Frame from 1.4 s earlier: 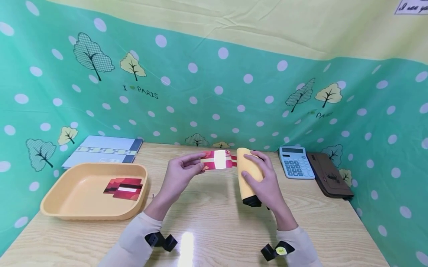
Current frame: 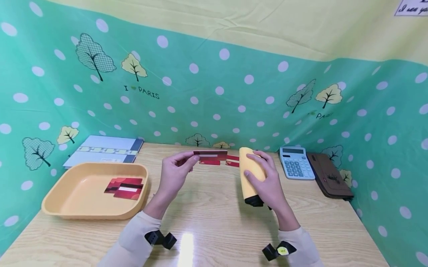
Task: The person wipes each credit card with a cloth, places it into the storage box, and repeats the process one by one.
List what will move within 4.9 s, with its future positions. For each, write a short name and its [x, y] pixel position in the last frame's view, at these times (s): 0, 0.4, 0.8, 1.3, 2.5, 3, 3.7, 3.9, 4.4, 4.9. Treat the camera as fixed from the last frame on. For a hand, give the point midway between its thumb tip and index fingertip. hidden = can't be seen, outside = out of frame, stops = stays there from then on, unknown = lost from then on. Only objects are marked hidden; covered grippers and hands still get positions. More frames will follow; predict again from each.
folded yellow cloth with black edge: [251, 177] [251, 177] [252, 176] [252, 175] [244, 179] [244, 179] [236, 183] [233, 184] [230, 187] [235, 184]
red credit card: [211, 156] [212, 158] [213, 161] [213, 160] [219, 163] [221, 163] [219, 166] stops
left hand: [194, 156] [196, 158] [197, 156] [198, 156] [205, 160] [207, 160] [212, 163] stops
right hand: [244, 165] [244, 164] [245, 164] [245, 163] [235, 168] [234, 169] [226, 173] [224, 175] [220, 177] [226, 173]

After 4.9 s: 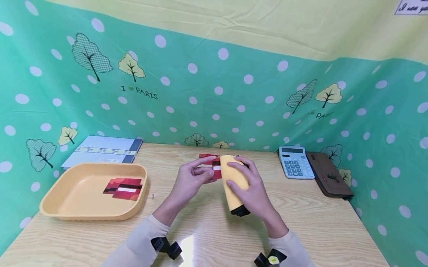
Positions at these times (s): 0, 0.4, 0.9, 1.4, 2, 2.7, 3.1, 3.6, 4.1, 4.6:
folded yellow cloth with black edge: [234, 185] [244, 180] [249, 178] [250, 178] [250, 178] [251, 178] [251, 178] [252, 177] [252, 177] [256, 176]
red credit card: [217, 169] [223, 168] [223, 165] [197, 162] [154, 166] [120, 176] [118, 183] [124, 184] stops
left hand: [212, 166] [211, 165] [206, 162] [180, 157] [134, 161] [101, 170] [102, 177] [108, 178] [108, 177] [127, 169]
right hand: [225, 175] [235, 168] [241, 166] [242, 165] [242, 166] [243, 166] [243, 166] [244, 166] [245, 165] [249, 163]

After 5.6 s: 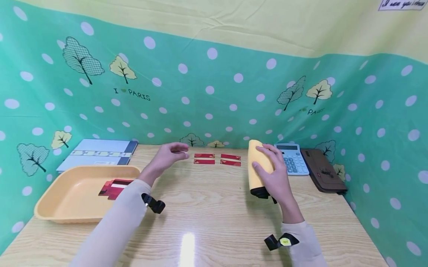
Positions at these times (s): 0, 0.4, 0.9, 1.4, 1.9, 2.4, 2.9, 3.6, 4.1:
folded yellow cloth with black edge: [259, 168] [261, 167] [261, 168] [260, 168] [258, 169] [257, 169] [252, 171] [241, 175] [235, 178]
left hand: [186, 152] [193, 154] [195, 155] [195, 159] [194, 158] [195, 154] [199, 155] [195, 161] [199, 163]
right hand: [253, 156] [255, 155] [254, 156] [254, 156] [252, 156] [251, 156] [245, 158] [232, 165] [226, 168]

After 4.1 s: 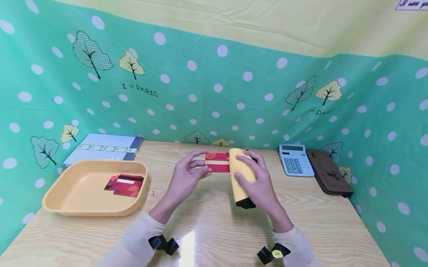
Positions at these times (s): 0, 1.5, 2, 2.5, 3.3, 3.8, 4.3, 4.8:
folded yellow cloth with black edge: [242, 177] [236, 181] [235, 182] [230, 185] [248, 176] [251, 175] stops
red credit card: [218, 162] [217, 165] [218, 165] [215, 167] [214, 160] [212, 158] [211, 154] [208, 149]
left hand: [206, 161] [209, 164] [211, 165] [213, 165] [197, 157] [198, 159] [196, 157] [193, 151]
right hand: [233, 167] [227, 172] [225, 172] [220, 176] [240, 164] [243, 163] [245, 162] unknown

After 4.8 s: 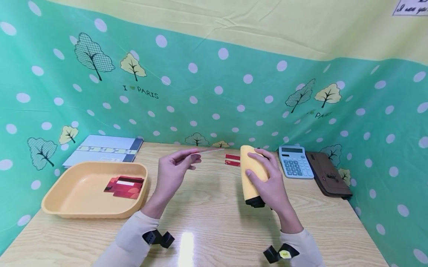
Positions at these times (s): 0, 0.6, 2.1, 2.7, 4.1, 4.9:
folded yellow cloth with black edge: [253, 176] [253, 176] [244, 180] [240, 183] [233, 186] [249, 178]
red credit card: [209, 151] [210, 156] [218, 163] [219, 166] [216, 169] [221, 165]
left hand: [194, 153] [194, 157] [204, 161] [207, 163] [211, 166] [207, 162]

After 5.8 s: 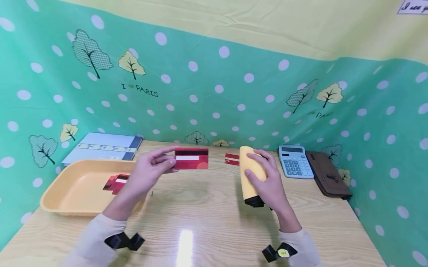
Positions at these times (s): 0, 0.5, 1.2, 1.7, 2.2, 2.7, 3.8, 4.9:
folded yellow cloth with black edge: [251, 177] [251, 177] [252, 177] [253, 177] [254, 177] [260, 175] [272, 171] [275, 169]
red credit card: [191, 159] [149, 162] [120, 179] [126, 181] [125, 189] stops
left hand: [173, 155] [129, 158] [102, 174] [109, 177] [109, 176] [137, 164] [210, 156] [225, 156]
right hand: [244, 164] [243, 165] [244, 165] [245, 164] [247, 164] [253, 161] [267, 157] [270, 155]

